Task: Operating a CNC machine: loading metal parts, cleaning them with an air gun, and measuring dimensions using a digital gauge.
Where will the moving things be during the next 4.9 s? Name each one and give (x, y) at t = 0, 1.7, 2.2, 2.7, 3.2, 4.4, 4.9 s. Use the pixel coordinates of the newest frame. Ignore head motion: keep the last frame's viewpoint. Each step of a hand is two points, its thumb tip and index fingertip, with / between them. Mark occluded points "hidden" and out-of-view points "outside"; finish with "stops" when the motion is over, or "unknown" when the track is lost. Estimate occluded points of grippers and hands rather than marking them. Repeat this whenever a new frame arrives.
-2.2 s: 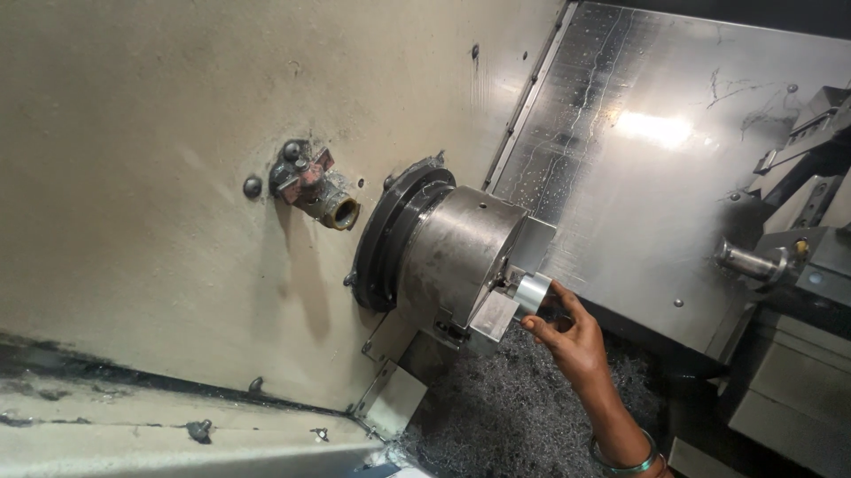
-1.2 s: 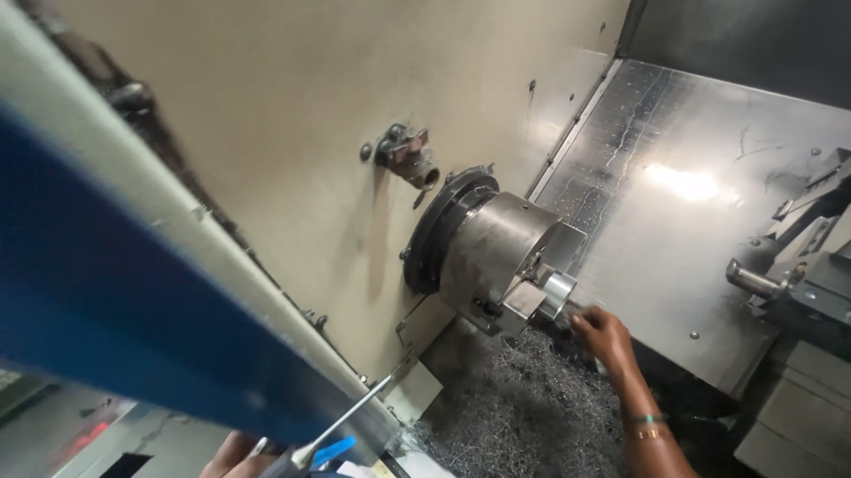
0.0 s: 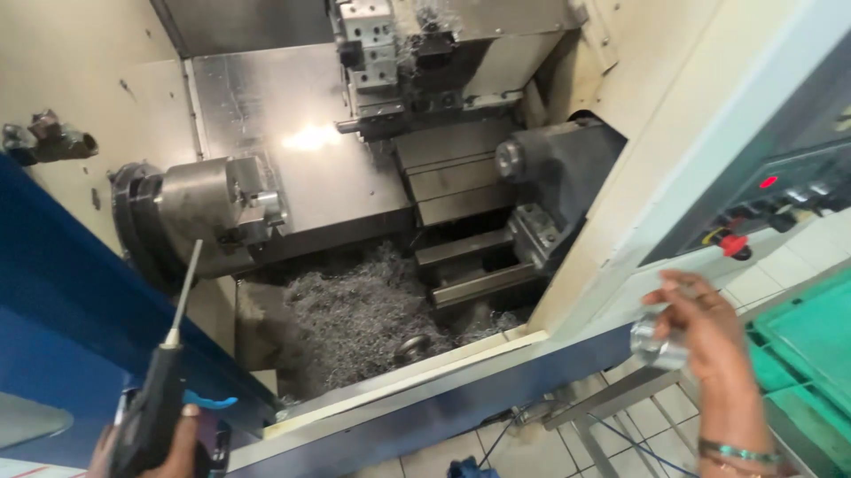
machined metal ring: (658, 344) hidden outside outside outside outside outside
black air gun: (156, 405) outside outside (427, 412) outside (466, 477) outside
blue sliding machine door with window: (73, 345) (319, 310) stops
left hand: (188, 420)/(150, 404) outside outside/(300, 470) outside/(390, 454) (282, 473)/(283, 471) outside outside

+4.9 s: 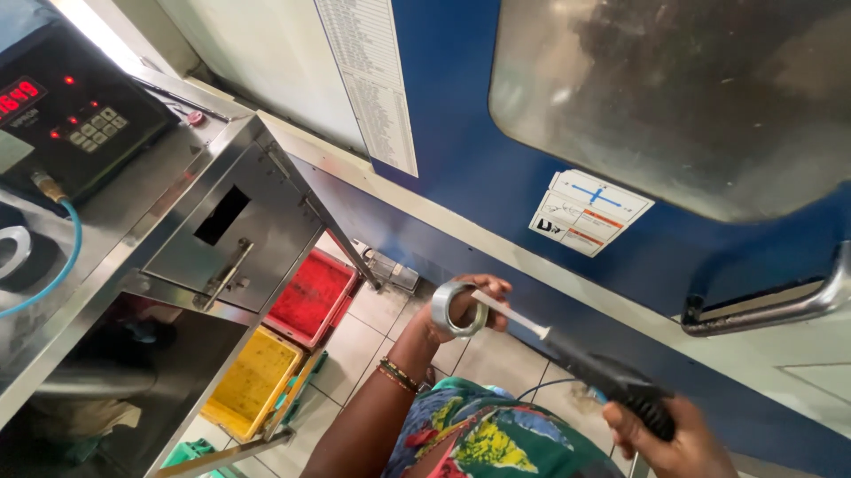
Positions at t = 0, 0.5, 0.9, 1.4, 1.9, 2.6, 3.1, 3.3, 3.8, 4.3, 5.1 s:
machined metal ring: (459, 308) (456, 307) (451, 298) (451, 299) (448, 299) (453, 273) (469, 276) (459, 264) (464, 267) (464, 259) (451, 259)
black air gun: (601, 376) (603, 396) (608, 391) (616, 402) (607, 383) (582, 380) (575, 369) (574, 375) (573, 368) (571, 373) (569, 376)
left hand: (496, 289)/(504, 289) (492, 286)/(503, 287) (476, 269)/(482, 271) (472, 264)/(476, 266) (481, 274)/(491, 274) (467, 286)/(453, 269) (476, 281)/(469, 263) (466, 266)/(460, 252) (475, 274)/(468, 263) (466, 259)/(461, 248) (453, 259)/(451, 245)
right hand: (606, 416)/(611, 404) (611, 426)/(623, 422) (603, 415)/(617, 392) (622, 428)/(638, 409) (604, 417)/(614, 390) (573, 401)/(589, 388) (564, 390)/(582, 383) (564, 394)/(581, 382) (564, 392)/(582, 375) (566, 396)/(582, 384) (570, 405)/(582, 378)

